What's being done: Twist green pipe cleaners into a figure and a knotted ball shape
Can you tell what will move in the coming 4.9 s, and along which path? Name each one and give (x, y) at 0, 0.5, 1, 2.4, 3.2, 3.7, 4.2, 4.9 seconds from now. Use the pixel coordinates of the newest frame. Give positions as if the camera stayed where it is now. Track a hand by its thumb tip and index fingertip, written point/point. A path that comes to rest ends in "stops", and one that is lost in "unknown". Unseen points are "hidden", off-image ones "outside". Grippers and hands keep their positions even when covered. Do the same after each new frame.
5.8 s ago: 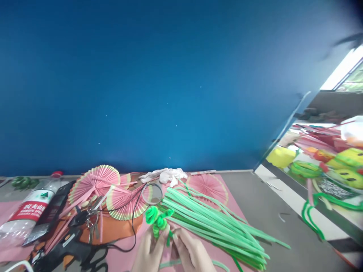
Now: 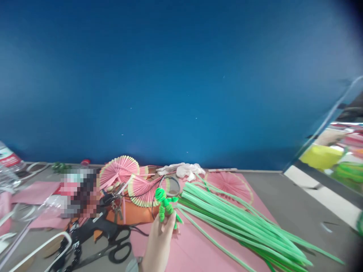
green pipe cleaner figure: (166, 206) (168, 202) (165, 203) (175, 211) (178, 206) (176, 205) stops
dark green pipe cleaner: hidden hidden hidden (186, 218) (190, 216) (187, 211) (189, 216) (178, 225)
left hand: (171, 213)/(170, 207) (171, 212)/(171, 206) (177, 213)/(175, 215) (189, 231)/(177, 215) (185, 224)/(177, 209) (182, 218)/(181, 212) (182, 222)/(177, 212) (179, 217)/(181, 221)

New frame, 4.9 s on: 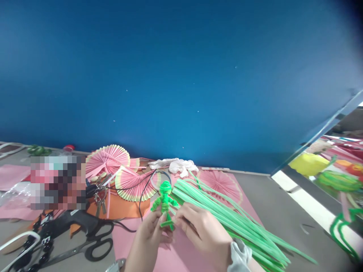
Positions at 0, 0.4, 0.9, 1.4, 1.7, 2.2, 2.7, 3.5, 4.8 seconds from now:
green pipe cleaner figure: (165, 200) (165, 201) (169, 203) (170, 203) (166, 201) (163, 199) (166, 200) (167, 216) (168, 231)
dark green pipe cleaner: (167, 224) (175, 224) (175, 217) (177, 216) hidden hidden hidden (178, 220) (187, 232)
left hand: (169, 215)/(170, 219) (170, 214)/(170, 216) (172, 216)/(174, 224) (172, 217)/(175, 225) (169, 217)/(171, 220) (167, 216)/(174, 215) (168, 217)/(175, 220) (161, 212)/(177, 215) (178, 233)/(168, 255)
right hand: (180, 219)/(178, 228) (183, 225)/(176, 225) (185, 213)/(183, 223) (184, 214)/(181, 219) (180, 220)/(176, 224) (177, 220)/(170, 212) (181, 219)/(170, 217) (188, 221)/(178, 223) (199, 225)/(192, 232)

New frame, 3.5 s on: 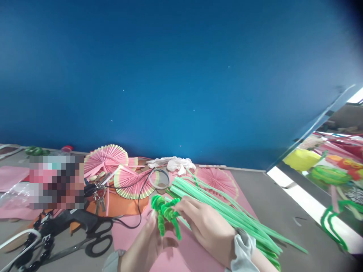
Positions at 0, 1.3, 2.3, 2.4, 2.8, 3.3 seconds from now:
green pipe cleaner figure: (164, 212) (166, 226) (156, 213) (155, 213) (158, 214) (160, 217)
dark green pipe cleaner: (175, 215) (184, 226) (176, 214) (171, 208) (173, 209) (174, 213)
left hand: (158, 207)/(174, 210) (175, 227)/(166, 248) (167, 212)/(165, 223) (166, 213)/(165, 224) (168, 213)/(170, 222) (170, 216)/(168, 228)
right hand: (185, 216)/(175, 217) (195, 219)/(189, 225) (183, 218)/(176, 218) (184, 221)/(175, 220) (185, 212)/(177, 217) (182, 211)/(176, 216)

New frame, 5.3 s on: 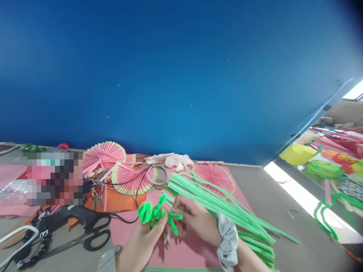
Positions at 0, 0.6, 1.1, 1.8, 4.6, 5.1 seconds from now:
dark green pipe cleaner: (176, 217) (178, 219) (179, 220) (168, 211) (169, 209) (169, 213)
right hand: (172, 207)/(176, 214) (176, 215)/(175, 220) (175, 207)/(175, 216) (177, 212)/(173, 214) (173, 201)/(178, 219) (171, 202)/(175, 222)

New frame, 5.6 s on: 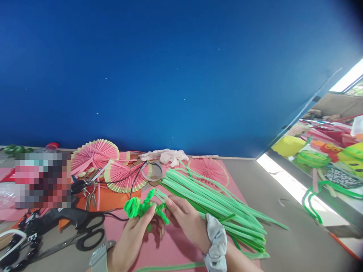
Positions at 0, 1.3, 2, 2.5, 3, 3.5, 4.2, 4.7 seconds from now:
green pipe cleaner figure: (143, 209) (143, 217) (144, 211) (146, 210) (148, 208) (148, 209) stops
left hand: (150, 211)/(160, 212) (142, 224)/(162, 214) unknown
right hand: (165, 196)/(169, 217) (163, 200)/(170, 219) (164, 203)/(166, 214) (163, 215)/(163, 218) (164, 220)/(163, 219) (164, 225)/(165, 222) stops

